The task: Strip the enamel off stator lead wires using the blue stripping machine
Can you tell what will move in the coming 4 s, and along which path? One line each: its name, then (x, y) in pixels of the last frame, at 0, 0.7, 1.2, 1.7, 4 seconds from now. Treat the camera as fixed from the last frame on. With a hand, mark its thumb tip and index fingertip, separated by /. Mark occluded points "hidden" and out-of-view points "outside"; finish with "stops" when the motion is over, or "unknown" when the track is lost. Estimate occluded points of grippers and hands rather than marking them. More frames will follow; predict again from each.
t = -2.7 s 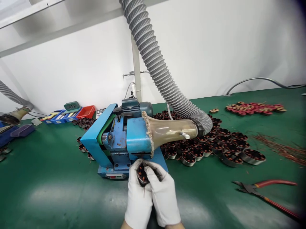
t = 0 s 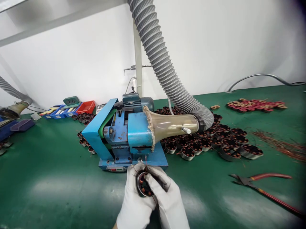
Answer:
round stator with copper windings: (145, 184) (143, 196) (147, 198) (141, 164) hidden
left hand: (153, 187)/(143, 165) (139, 169)/(141, 180) (153, 195)/(142, 179) (148, 165)/(140, 152) (92, 182)/(92, 179)
right hand: (145, 173)/(142, 166) (156, 178)/(157, 182) (160, 157)/(158, 156) (142, 155)/(139, 153) (117, 204)/(113, 194)

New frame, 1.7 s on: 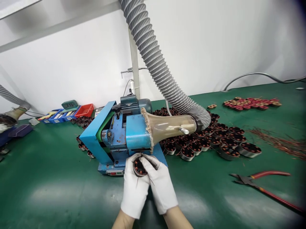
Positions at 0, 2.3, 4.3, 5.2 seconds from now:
round stator with copper windings: hidden (91, 185) (141, 193) (141, 163)
left hand: (148, 168)/(139, 155) (91, 188)/(92, 184) (148, 193)/(135, 172) (145, 163)/(141, 154)
right hand: (141, 158)/(138, 156) (117, 210)/(113, 199) (145, 182)/(144, 174) (142, 155)/(137, 152)

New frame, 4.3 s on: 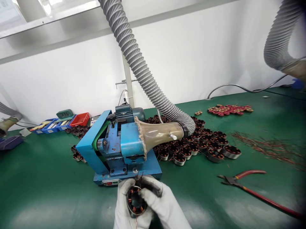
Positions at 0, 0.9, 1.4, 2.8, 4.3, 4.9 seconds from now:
round stator with copper windings: (137, 200) (136, 169) (136, 176) (139, 190) (137, 185) (137, 170)
left hand: (143, 201)/(131, 180) (140, 170)/(136, 161) (142, 176)/(136, 168) (145, 190)/(132, 179) (144, 186)/(135, 172) (144, 175)/(136, 164)
right hand: (139, 187)/(138, 181) (137, 163)/(133, 160) (139, 171)/(134, 167) (136, 177)/(134, 177) (138, 175)/(132, 172) (138, 165)/(134, 165)

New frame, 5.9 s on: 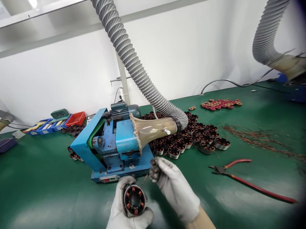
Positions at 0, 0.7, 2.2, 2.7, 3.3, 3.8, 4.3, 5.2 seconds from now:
round stator with copper windings: (125, 181) (129, 172) (65, 217) (1, 170) stops
round stator with copper windings: hidden hidden hidden hidden (96, 224) (118, 216) (131, 223) (133, 170)
right hand: (154, 164)/(152, 166) (132, 171)/(131, 166) (123, 199)/(123, 199) unknown

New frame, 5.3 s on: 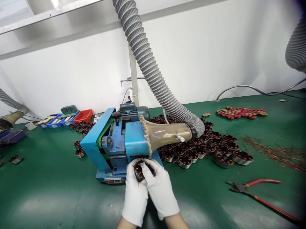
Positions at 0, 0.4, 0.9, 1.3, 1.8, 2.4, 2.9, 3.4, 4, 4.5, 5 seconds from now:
round stator with copper windings: (141, 170) (142, 170) (136, 209) (144, 220) (140, 173) (142, 175) (136, 203) (143, 222) (140, 170) (141, 175) (132, 204)
left hand: (145, 175)/(140, 160) (146, 176)/(140, 161) (148, 215)/(135, 190) (154, 227)/(146, 199) (145, 176)/(138, 163) (147, 181)/(140, 166) (148, 209)/(133, 182) (154, 217)/(142, 199) (145, 173)/(138, 159) (148, 179)/(140, 166) (139, 213)/(128, 179)
right hand: (143, 163)/(138, 161) (144, 165)/(139, 163) (159, 175)/(158, 188) (154, 166)/(154, 165) (139, 165)/(135, 162) (142, 169)/(137, 166) (159, 183)/(148, 181) (161, 174)/(158, 175) (141, 162)/(138, 160) (142, 169)/(139, 167) (132, 210)/(135, 201)

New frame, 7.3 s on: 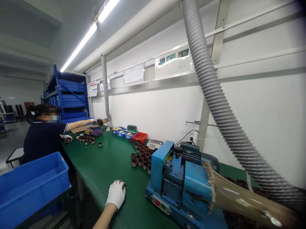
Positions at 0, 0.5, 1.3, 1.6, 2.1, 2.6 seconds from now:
round stator with copper windings: hidden hidden (140, 197) (162, 218) outside outside
left hand: (125, 186)/(125, 184) (136, 178)/(131, 169) (137, 202)/(142, 196) (151, 218)/(155, 208) outside/(160, 217) outside

